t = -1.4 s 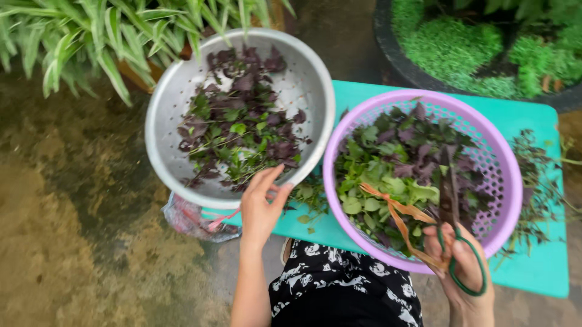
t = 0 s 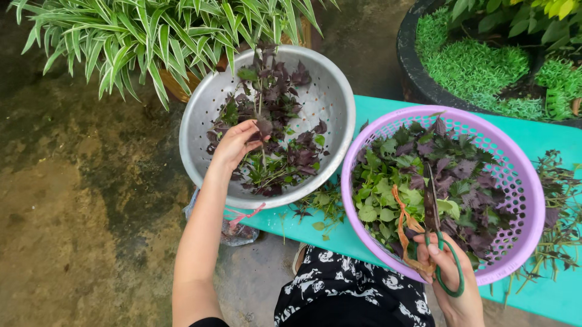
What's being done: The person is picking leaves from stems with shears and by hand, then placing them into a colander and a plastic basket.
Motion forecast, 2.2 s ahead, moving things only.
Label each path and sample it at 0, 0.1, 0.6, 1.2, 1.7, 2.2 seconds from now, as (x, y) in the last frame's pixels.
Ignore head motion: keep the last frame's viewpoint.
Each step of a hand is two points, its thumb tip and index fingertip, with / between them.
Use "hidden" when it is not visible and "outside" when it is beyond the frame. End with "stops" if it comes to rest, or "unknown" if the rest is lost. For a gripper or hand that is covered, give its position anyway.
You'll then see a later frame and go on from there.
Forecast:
green-handled shears: (436, 229) (432, 229) (403, 231) (427, 237) (421, 233) (427, 231)
purple-leaved perilla sprig: (263, 89) (266, 81) (401, 123) (432, 134) (440, 141) (451, 154)
left hand: (257, 127)/(263, 127) (265, 128)/(269, 124) (363, 181)/(360, 176) (389, 193)/(389, 189) (392, 192)/(388, 187) (397, 199)/(393, 195)
right hand: (432, 247)/(420, 240) (428, 251)/(416, 242) (389, 254)/(405, 228) (414, 250)/(429, 233) (408, 250)/(431, 238) (424, 245)/(430, 241)

